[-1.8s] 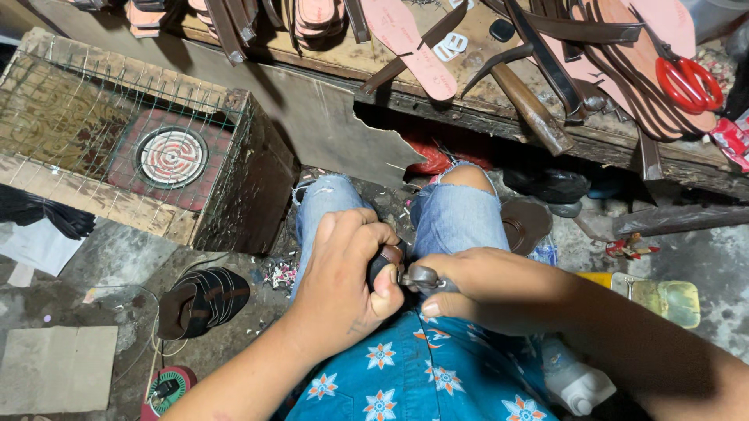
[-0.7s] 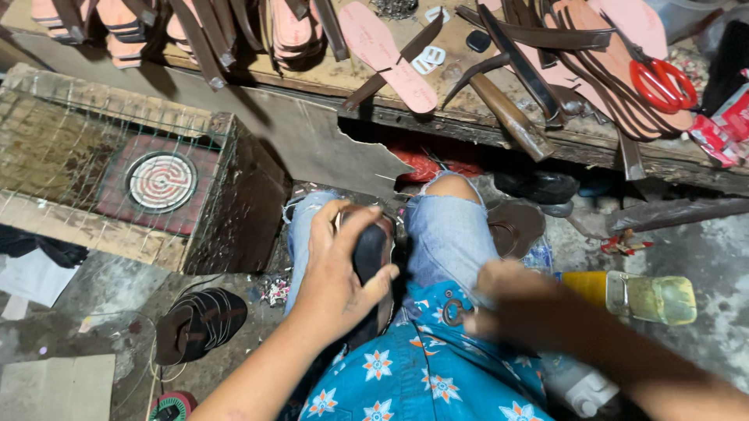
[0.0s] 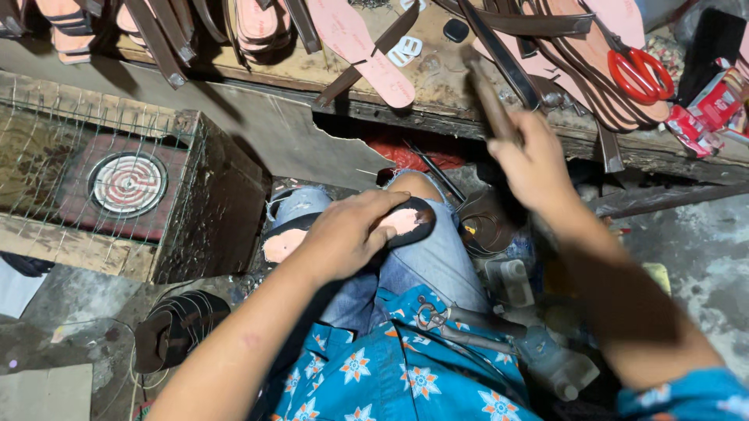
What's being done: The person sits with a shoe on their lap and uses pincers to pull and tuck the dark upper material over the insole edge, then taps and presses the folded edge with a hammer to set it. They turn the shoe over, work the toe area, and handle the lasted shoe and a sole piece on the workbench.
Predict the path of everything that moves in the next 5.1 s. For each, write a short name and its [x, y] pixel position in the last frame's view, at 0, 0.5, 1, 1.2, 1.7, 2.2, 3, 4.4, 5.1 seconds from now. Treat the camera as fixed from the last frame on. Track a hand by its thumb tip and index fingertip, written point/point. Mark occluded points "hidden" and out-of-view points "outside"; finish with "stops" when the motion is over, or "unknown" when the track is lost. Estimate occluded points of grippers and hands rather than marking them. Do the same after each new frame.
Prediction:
black shoe on a last: [348, 232] [346, 240] [346, 236] [347, 235] [346, 232] [344, 228] [351, 228] [367, 236] [347, 249]
wooden-handled hammer: [491, 103] [489, 248] [452, 239] [446, 245] [479, 230] [443, 233] [474, 238] [438, 288] [447, 254]
left hand: [392, 244]/[405, 198] [397, 255]/[389, 203] [400, 255]/[389, 204] [402, 254]/[389, 202] [401, 252]/[391, 196] [400, 242]/[388, 190] [406, 245]/[395, 194] [393, 266]/[359, 198] [373, 277]/[330, 211]
right hand: [496, 147]/[502, 122] [472, 276]/[480, 257] [464, 282]/[475, 266] [457, 280]/[455, 246] [481, 260]/[486, 251] [459, 252]/[473, 232] [464, 256]/[469, 222] [486, 283]/[478, 242] [481, 274]/[479, 242]

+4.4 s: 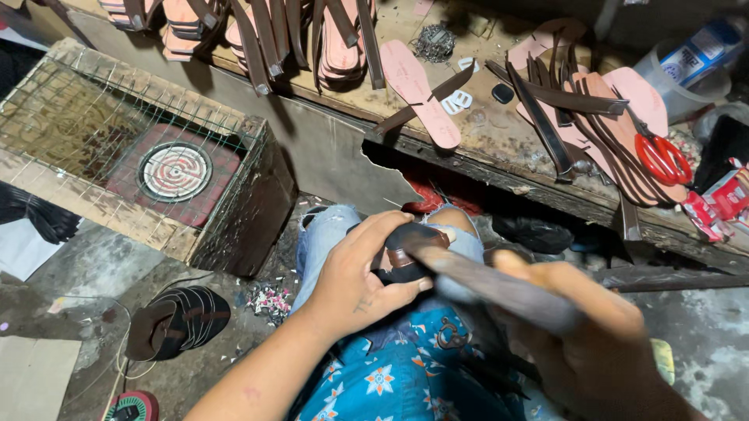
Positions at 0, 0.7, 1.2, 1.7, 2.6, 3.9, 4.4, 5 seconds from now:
black shoe on a last: [407, 253] [386, 260] [356, 278] [355, 279] [382, 237] [398, 242] [399, 243] [398, 234]
wooden-handled hammer: [497, 292] [499, 272] [472, 248] [428, 229] [453, 249] [479, 252] [479, 247] [465, 273]
left hand: [426, 285]/[407, 216] [404, 292]/[379, 223] [324, 221]/[354, 198] [335, 190]/[361, 207] [311, 188]/[331, 199] [389, 245]/[375, 225] [386, 237]/[371, 217] [385, 226]/[370, 209]
right hand: [512, 317]/[508, 277] [504, 309]/[505, 279] [479, 287]/[476, 242] [432, 256]/[437, 209] [450, 285]/[450, 256] [480, 270]/[482, 240] [477, 270]/[474, 242] [465, 295]/[462, 271]

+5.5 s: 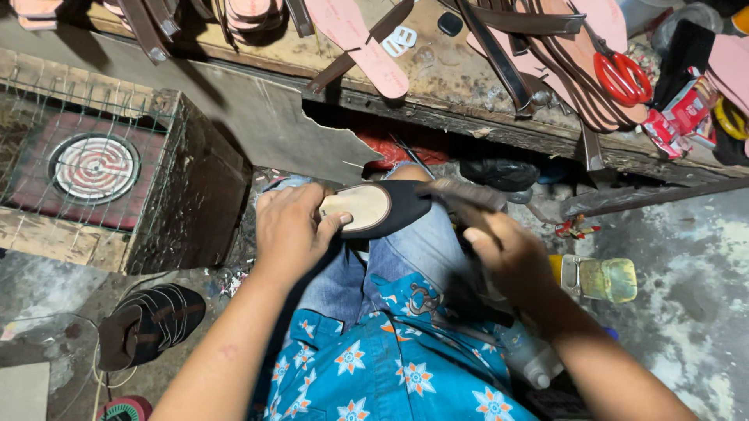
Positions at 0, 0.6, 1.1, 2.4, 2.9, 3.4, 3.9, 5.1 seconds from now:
black shoe on a last: [365, 210] [366, 212] [363, 197] [356, 240] [352, 243] [358, 219] [330, 185] [280, 252]
metal pincers: [445, 306] [445, 306] [445, 306] [445, 306] [445, 306] [445, 306] [445, 306] [459, 83]
wooden-handled hammer: [468, 208] [480, 191] [467, 192] [498, 205] [467, 220] [476, 152] [460, 98] [475, 115]
left hand: [349, 216]/[328, 203] [350, 225]/[332, 207] [348, 176]/[324, 172] [353, 282]/[341, 233] [350, 281]/[345, 227] [344, 265]/[323, 199] [316, 221]/[307, 170] [271, 228]/[263, 254]
right hand: [471, 236]/[477, 213] [476, 220]/[483, 192] [469, 219]/[473, 187] [495, 248]/[506, 200] [477, 269]/[480, 221] [482, 196]/[490, 158] [462, 146]/[471, 122] [461, 73]/[474, 80]

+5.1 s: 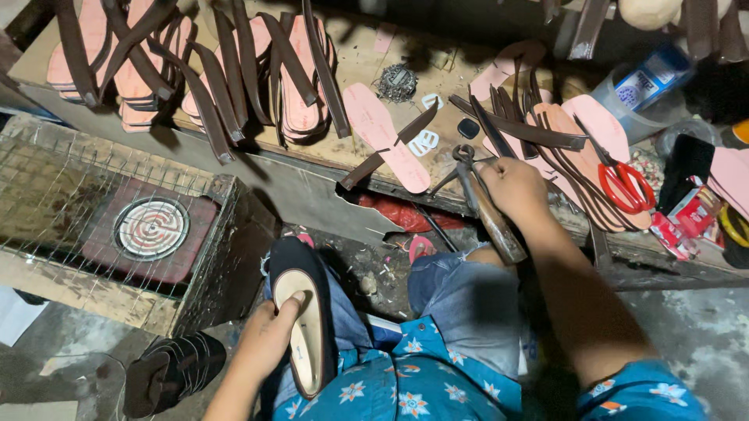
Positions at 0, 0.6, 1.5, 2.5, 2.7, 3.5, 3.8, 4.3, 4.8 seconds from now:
black shoe on a last: [302, 316] [305, 314] [312, 313] [321, 305] [331, 287] [374, 302] [399, 270] [376, 285] [369, 282]
black strap with brown edges: [491, 131] [491, 96] [313, 264] [316, 291] [329, 289] [368, 343] [367, 293] [360, 269] [355, 262]
left hand: [297, 295]/[287, 317] [283, 289]/[256, 269] [250, 264]/[262, 259] [287, 306]/[303, 312] [292, 305]/[312, 304] [319, 316]/[373, 299] [364, 312]/[342, 241] [379, 315]/[350, 256] [376, 307]/[345, 250]
right hand: [478, 164]/[490, 169] [507, 143]/[516, 140] [398, 262]/[401, 270] [347, 306]/[344, 318] [366, 294]/[363, 307] [397, 306]/[375, 302] [409, 319]/[400, 306] [400, 276]/[391, 262] [372, 261]/[361, 251]

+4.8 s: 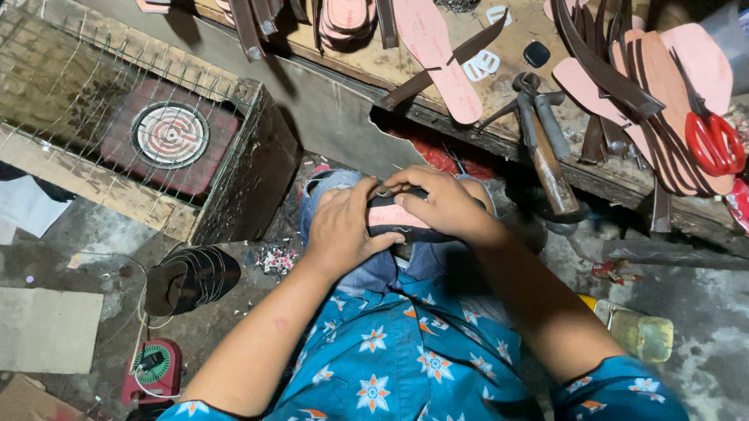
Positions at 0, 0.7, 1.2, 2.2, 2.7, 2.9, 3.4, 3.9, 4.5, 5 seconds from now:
black shoe on a last: [396, 216] [397, 217] [400, 216] [397, 221] [395, 222] [397, 218] [411, 213] stops
metal pincers: [538, 113] [538, 113] [538, 113] [538, 113] [538, 113] [538, 113] [538, 113] [556, 106] [594, 88] [594, 88]
wooden-handled hammer: [547, 161] [547, 161] [547, 161] [547, 161] [547, 161] [547, 161] [525, 130] [539, 126] [560, 141] [430, 228]
black strap with brown edges: [384, 194] [390, 226] [397, 198] [389, 207] stops
left hand: [399, 243]/[375, 180] [400, 240]/[385, 199] [402, 240]/[396, 222] [389, 236]/[376, 220] [383, 228]/[377, 204] [384, 224]/[383, 207] [383, 215]/[375, 212] [389, 226]/[376, 211] [396, 237]/[381, 200] [397, 235]/[376, 193]
right hand: [401, 196]/[390, 184] [418, 202]/[398, 198] [419, 214]/[398, 208] [418, 223]/[397, 211] [398, 237]/[395, 214] [399, 232]/[395, 216] [483, 177]/[499, 146] [542, 160]/[556, 121] [531, 182]/[545, 158] [443, 262]/[442, 231]

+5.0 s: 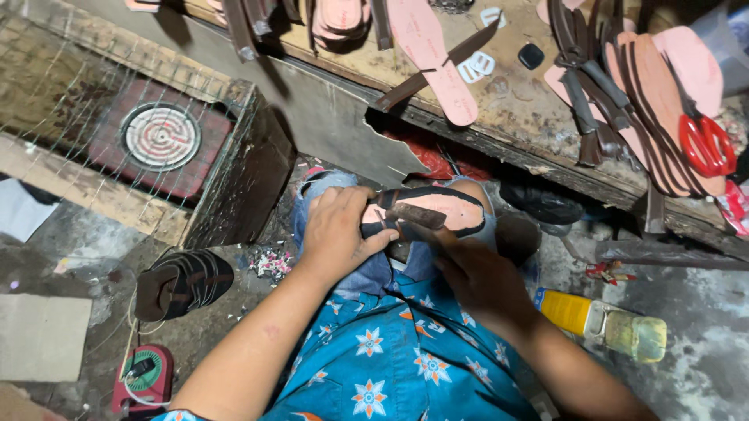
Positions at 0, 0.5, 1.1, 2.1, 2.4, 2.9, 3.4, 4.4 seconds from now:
black shoe on a last: [404, 215] [403, 217] [414, 238] [314, 176] [319, 192] [326, 220] [338, 234] [353, 244]
metal pincers: [590, 89] [590, 89] [590, 89] [585, 60] [415, 220] [470, 220] [478, 236] [391, 222]
wooden-handled hammer: [426, 230] [503, 226] [509, 136] [514, 128] stops
black strap with brown edges: [387, 213] [387, 215] [396, 236] [338, 213] [337, 225] [347, 259] [347, 278] [353, 290]
left hand: [393, 238]/[372, 195] [394, 239]/[369, 193] [403, 269]/[390, 224] [321, 189]/[294, 136] [313, 180]/[308, 143] [292, 167]/[288, 127] [325, 171]/[331, 146] [324, 158]/[359, 171]
right hand: [439, 265]/[439, 233] [460, 254]/[462, 228] [508, 174]/[522, 135] [590, 104]/[595, 92] [425, 230]/[426, 234] [479, 226]/[479, 208] [475, 275]/[473, 240] [394, 249]/[398, 243]

